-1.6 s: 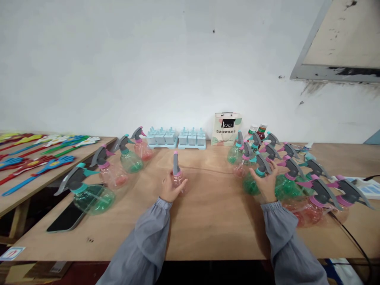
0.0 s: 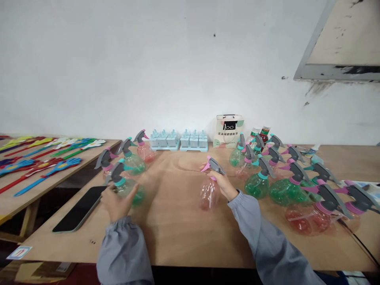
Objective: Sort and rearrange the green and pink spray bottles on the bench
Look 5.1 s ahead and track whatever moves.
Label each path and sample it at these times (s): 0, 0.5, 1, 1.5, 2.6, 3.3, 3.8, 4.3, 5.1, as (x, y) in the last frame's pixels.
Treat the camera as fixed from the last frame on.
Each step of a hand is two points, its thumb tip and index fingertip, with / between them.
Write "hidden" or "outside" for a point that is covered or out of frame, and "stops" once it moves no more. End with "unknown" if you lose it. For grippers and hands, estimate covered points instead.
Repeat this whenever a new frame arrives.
pink spray bottle: (210, 188) (212, 191) (215, 191) (213, 191) (214, 191) (283, 209) (277, 205) stops
green spray bottle: (128, 188) (183, 177) (185, 179) (185, 180) (185, 180) (185, 181) (185, 180) (189, 181) (207, 185)
left hand: (138, 183)/(120, 182) (192, 187)/(180, 171) (192, 192)/(181, 172) (192, 192)/(181, 172) (191, 192)/(180, 172) (191, 191)/(180, 172) (191, 191)/(180, 173) (191, 190)/(182, 173) (185, 184)/(173, 171)
right hand: (207, 173)/(203, 165) (213, 170)/(208, 163) (217, 170)/(215, 166) (218, 171)/(217, 165) (220, 171)/(220, 170) (290, 191)/(292, 188) (282, 188)/(284, 185) (255, 207)/(260, 197) (202, 174)/(201, 164)

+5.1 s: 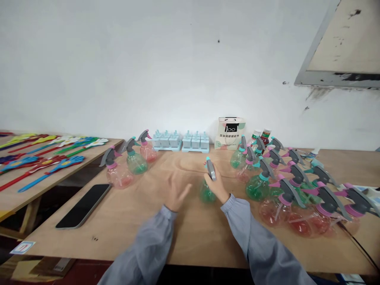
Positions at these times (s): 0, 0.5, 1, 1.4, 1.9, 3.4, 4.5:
green spray bottle: (209, 185) (209, 187) (210, 189) (212, 190) (210, 191) (217, 176) (223, 155)
pink spray bottle: (118, 172) (145, 173) (167, 174) (181, 175) stops
right hand: (204, 175)/(203, 165) (204, 177)/(202, 169) (212, 168)/(208, 165) (218, 167)/(215, 164) (216, 168)/(211, 163) (213, 161)/(214, 165) (216, 159)/(230, 161)

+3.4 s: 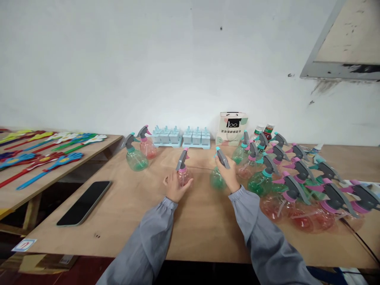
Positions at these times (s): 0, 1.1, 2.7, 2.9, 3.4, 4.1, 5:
green spray bottle: (220, 173) (225, 151) (223, 149) stops
pink spray bottle: (183, 172) (183, 172) (209, 179) (211, 177) (211, 183) (209, 188) (206, 186)
green spray bottle: (135, 157) (135, 157) hidden (154, 163) (183, 176) stops
right hand: (215, 157)/(216, 161) (217, 155)/(231, 157) (202, 166)/(201, 160) (208, 164)/(206, 158) (212, 164)/(206, 159) (212, 166)/(209, 163) (209, 165)/(205, 160)

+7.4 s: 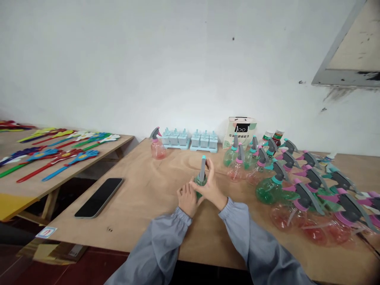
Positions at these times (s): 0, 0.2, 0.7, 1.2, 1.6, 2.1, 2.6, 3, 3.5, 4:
green spray bottle: (201, 180) (206, 186) (211, 185) (213, 189) (216, 194) (213, 193) (215, 197) (213, 197) (209, 196) (245, 194)
pink spray bottle: (159, 146) (159, 146) (159, 145) (171, 163) (183, 182) stops
left hand: (205, 193)/(195, 180) (207, 197)/(197, 181) (161, 142)/(149, 141) unknown
right hand: (191, 182)/(205, 158) (199, 174)/(207, 158) (206, 175)/(205, 165) (211, 171)/(206, 167) (217, 167)/(210, 164) (217, 169)/(212, 164) (218, 171)/(211, 165) (217, 171)/(211, 165) (210, 172)/(206, 170) (245, 175)/(251, 171)

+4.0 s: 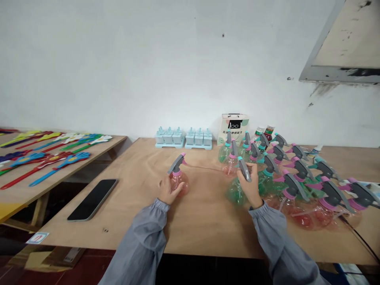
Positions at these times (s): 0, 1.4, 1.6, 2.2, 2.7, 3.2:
green spray bottle: (239, 187) (238, 178) stops
pink spray bottle: (178, 179) (178, 179) (187, 181) (204, 183) (199, 190) (193, 190)
left hand: (182, 182)/(173, 172) (184, 182)/(173, 174) (193, 187)/(182, 176) (205, 194)/(195, 179) (203, 177)/(199, 168) (189, 169)/(189, 165)
right hand: (237, 169)/(244, 165) (227, 187)/(239, 180) (201, 185)/(206, 169) (197, 175)/(197, 166) (192, 206)/(199, 182) (234, 177)/(247, 167)

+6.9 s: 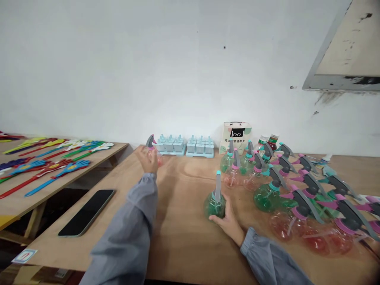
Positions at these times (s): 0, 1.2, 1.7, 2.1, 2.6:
pink spray bottle: (233, 173) (232, 186) (230, 197) stops
green spray bottle: (215, 201) (191, 215) (193, 222) (195, 221) (194, 224)
left hand: (158, 150)/(152, 144) (189, 188)/(197, 180) (190, 194)/(197, 186) (194, 190)/(197, 191) (193, 194)/(200, 190)
right hand: (209, 215)/(218, 193) (223, 192)/(230, 183) (223, 202)/(229, 191) stops

